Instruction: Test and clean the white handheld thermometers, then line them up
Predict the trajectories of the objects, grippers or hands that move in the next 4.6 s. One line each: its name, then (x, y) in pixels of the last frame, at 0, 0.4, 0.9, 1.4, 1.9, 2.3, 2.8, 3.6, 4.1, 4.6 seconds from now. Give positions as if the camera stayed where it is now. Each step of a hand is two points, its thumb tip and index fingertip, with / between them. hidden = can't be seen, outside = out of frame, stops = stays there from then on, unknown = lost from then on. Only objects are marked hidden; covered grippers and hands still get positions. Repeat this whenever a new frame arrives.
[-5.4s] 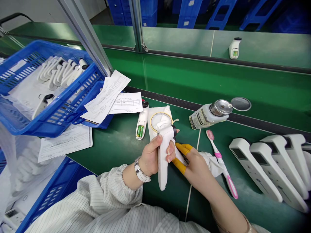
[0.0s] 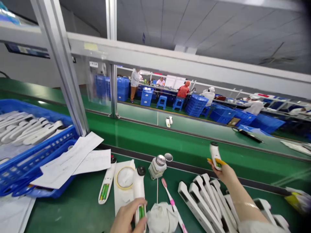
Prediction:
white handheld thermometer: hidden (143, 205) (144, 202) (143, 204) (139, 203) (142, 211) (140, 210) (138, 213) stops
white handheld thermometer: (216, 157) (174, 208) (159, 204) (159, 207) (160, 202) (157, 206) (156, 208) (152, 211) stops
right hand: (216, 159)/(213, 157) (185, 214)/(172, 213) (167, 209)/(154, 207) (167, 215)/(156, 207) (166, 218)/(160, 206) (154, 232)/(154, 206) outside/(153, 206) (151, 230)/(153, 203) (150, 230)/(151, 201) (149, 230)/(151, 200)

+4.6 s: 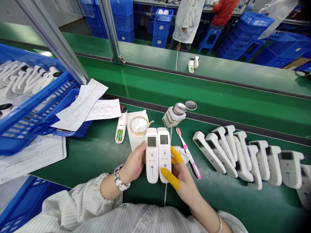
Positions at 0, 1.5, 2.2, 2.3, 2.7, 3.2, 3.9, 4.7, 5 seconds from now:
white handheld thermometer: (152, 155) (153, 159) (146, 152) (147, 153) (151, 155) (153, 155) (157, 156) (159, 158) (153, 157)
white handheld thermometer: (165, 155) (166, 160) (153, 129) stops
white handheld thermometer: (209, 152) (209, 152) (207, 150) (206, 150) (163, 155) (165, 155) (166, 157) (168, 162) (162, 173)
left hand: (148, 139)/(159, 139) (150, 141)/(161, 140) (141, 136)/(153, 139) (143, 137)/(157, 141) (147, 140)/(158, 138) (148, 142)/(158, 139) (160, 157)/(158, 139) (164, 160)/(163, 144) (161, 158)/(158, 147)
right hand: (163, 167)/(165, 145) (166, 164)/(165, 147) (201, 151)/(205, 140) (201, 151)/(206, 140) (169, 158)/(166, 144) (176, 153)/(171, 143) (165, 161)/(168, 146) (171, 160)/(167, 152) (171, 164)/(164, 157)

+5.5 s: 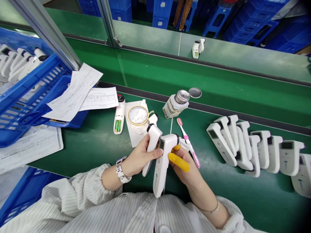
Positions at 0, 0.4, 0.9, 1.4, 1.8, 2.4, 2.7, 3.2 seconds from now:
white handheld thermometer: (152, 149) (152, 150) (151, 149) (157, 148) (158, 152) (160, 151) (161, 154) (161, 149)
white handheld thermometer: (163, 164) (162, 164) (168, 165) (168, 153) (172, 156) (173, 154) (175, 154) (181, 151)
left hand: (162, 150)/(160, 139) (162, 151)/(161, 139) (155, 139)/(160, 137) (161, 144)/(163, 135) (159, 144)/(164, 136) (161, 147)/(164, 135) (161, 149)/(165, 137) (158, 142)/(163, 128)
right hand: (171, 156)/(163, 146) (170, 157)/(164, 145) (174, 150)/(167, 143) (176, 145)/(174, 147) (174, 146)/(173, 141) (175, 147)/(176, 136) (179, 147)/(181, 138) (185, 142)/(180, 138)

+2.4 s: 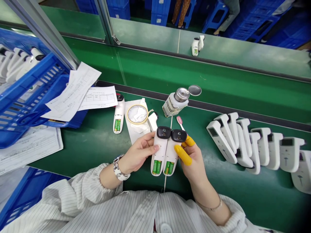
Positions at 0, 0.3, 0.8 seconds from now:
white handheld thermometer: (173, 152) (174, 152) (181, 149)
left hand: (160, 146)/(164, 134) (161, 148)/(165, 136) (157, 141)/(163, 127)
right hand: (175, 145)/(176, 135) (179, 145)/(181, 136) (185, 140)/(180, 136)

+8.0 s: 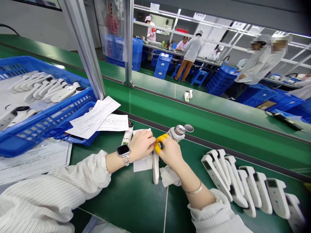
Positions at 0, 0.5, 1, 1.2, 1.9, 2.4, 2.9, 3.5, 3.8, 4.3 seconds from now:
white handheld thermometer: (156, 163) (156, 163) (156, 163) (156, 163) (162, 167) (166, 168) (169, 170) (168, 166) stops
left hand: (154, 142)/(152, 144) (153, 144)/(151, 146) (156, 146)/(155, 149) (154, 148)/(154, 150) (157, 162)/(158, 151) (169, 178)/(169, 151) (173, 181)/(174, 151) (171, 179)/(173, 148) (170, 176)/(172, 148) (171, 173)/(172, 148)
right hand: (158, 144)/(157, 143) (158, 145)/(155, 144) (161, 148)/(159, 148) (167, 145)/(166, 147) (162, 167)/(173, 147) (182, 176)/(182, 157) (188, 194)/(177, 174) (184, 201)/(175, 189) (179, 198)/(169, 178) (178, 199)/(168, 180)

